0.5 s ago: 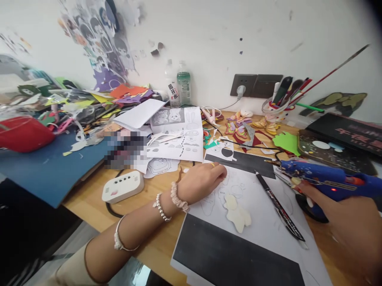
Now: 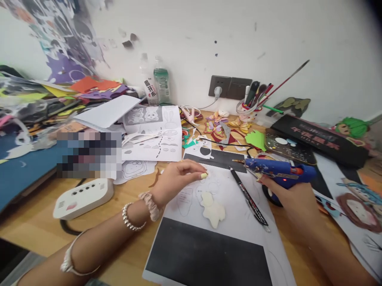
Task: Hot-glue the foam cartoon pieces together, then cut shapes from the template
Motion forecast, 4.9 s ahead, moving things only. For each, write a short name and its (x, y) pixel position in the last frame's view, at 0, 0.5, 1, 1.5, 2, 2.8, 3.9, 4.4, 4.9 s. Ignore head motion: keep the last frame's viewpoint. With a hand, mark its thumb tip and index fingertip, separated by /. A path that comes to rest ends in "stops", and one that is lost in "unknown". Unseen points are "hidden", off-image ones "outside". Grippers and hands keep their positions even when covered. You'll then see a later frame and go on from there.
blue hot glue gun: (281, 171) (281, 178) (281, 186) (289, 192) (287, 191) (283, 189) (286, 188) (280, 181) (276, 176)
left hand: (206, 175)/(205, 175) (207, 175)/(205, 174) (207, 176)/(208, 173) (210, 180)/(210, 177) (211, 181)/(212, 179) (212, 181)/(212, 178) (213, 182)/(213, 181) (207, 177)/(206, 178) (206, 182)/(208, 183)
right hand: (260, 175)/(268, 169) (259, 180)/(264, 175) (258, 186)/(262, 184) (257, 192)/(263, 189) (257, 188)/(265, 189) (257, 186)/(269, 194) (261, 185)/(269, 191) (261, 181)/(275, 175) (264, 178)/(267, 171)

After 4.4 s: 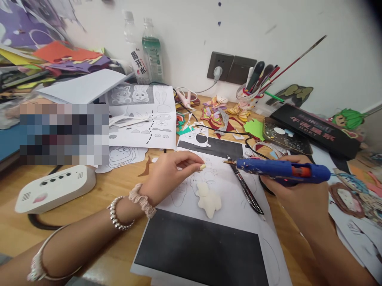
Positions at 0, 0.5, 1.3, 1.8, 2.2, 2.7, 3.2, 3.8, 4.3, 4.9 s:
blue hot glue gun: (282, 170) (276, 165) (272, 165) (271, 165) (268, 165) (264, 166) (257, 167) (261, 167) stops
left hand: (204, 166)/(203, 166) (202, 170)/(204, 171) (202, 173)/(207, 173) (202, 170)/(205, 171) (203, 168)/(198, 172) (199, 164)/(200, 163) (196, 162)/(198, 160) (194, 166)/(196, 150) (193, 168)/(196, 154) (195, 153)/(195, 157)
right hand: (261, 170)/(275, 164) (264, 166)/(267, 159) (258, 170)/(267, 172) (259, 170)/(268, 172) (259, 170)/(265, 168) (261, 167)/(269, 171) (263, 167)/(265, 168) (268, 166)/(272, 162) (269, 166)/(266, 157) (269, 166)/(268, 158)

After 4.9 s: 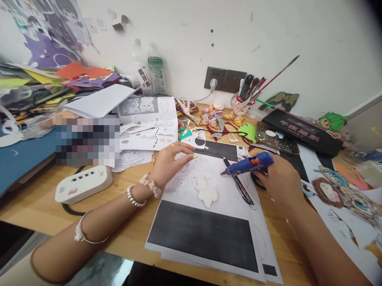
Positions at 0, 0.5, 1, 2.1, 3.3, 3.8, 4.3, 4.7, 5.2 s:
blue hot glue gun: (251, 164) (251, 164) (251, 164) (258, 162) (265, 160) stops
left hand: (194, 153)/(195, 157) (195, 153)/(197, 153) (187, 143)/(187, 157) (186, 144)/(190, 151) (187, 145)/(187, 148) stops
right hand: (257, 163)/(257, 157) (258, 164)/(257, 159) (256, 165)/(256, 156) (256, 164)/(264, 169) (260, 166)/(289, 140) (259, 165)/(283, 140) (259, 166)/(288, 137) stops

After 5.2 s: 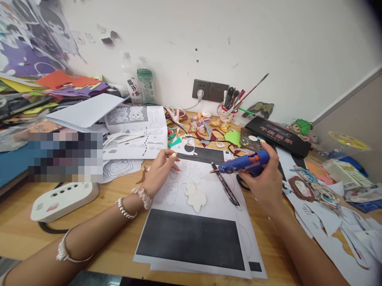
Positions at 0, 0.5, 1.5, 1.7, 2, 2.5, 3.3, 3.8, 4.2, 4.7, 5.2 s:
blue hot glue gun: (245, 163) (245, 163) (246, 163) (247, 161) (246, 160) (246, 158) (243, 161) (242, 162) (243, 161) (239, 163) (230, 166)
left hand: (175, 154)/(176, 154) (175, 154)/(176, 155) (175, 154)/(176, 155) (176, 154)/(176, 155) (176, 154)/(176, 155) (176, 155)/(176, 156) (177, 154)/(178, 156) (182, 160)/(181, 165) (183, 159)/(183, 165) (183, 158)/(181, 168) (175, 153)/(180, 166)
right hand: (241, 169)/(262, 141) (241, 169)/(263, 141) (241, 169)/(262, 143) (242, 168)/(261, 145) (241, 166)/(259, 147) (240, 166)/(259, 149) (237, 169)/(254, 148) (238, 169)/(253, 148) (238, 169)/(254, 147) (238, 169)/(252, 148) (230, 171)/(247, 147)

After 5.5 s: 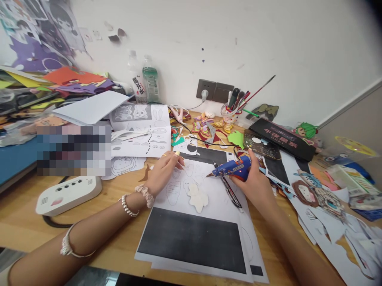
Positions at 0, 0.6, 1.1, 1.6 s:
left hand: (179, 152)/(184, 166) (179, 153)/(184, 166) (189, 165)/(186, 173) (191, 179)/(192, 180)

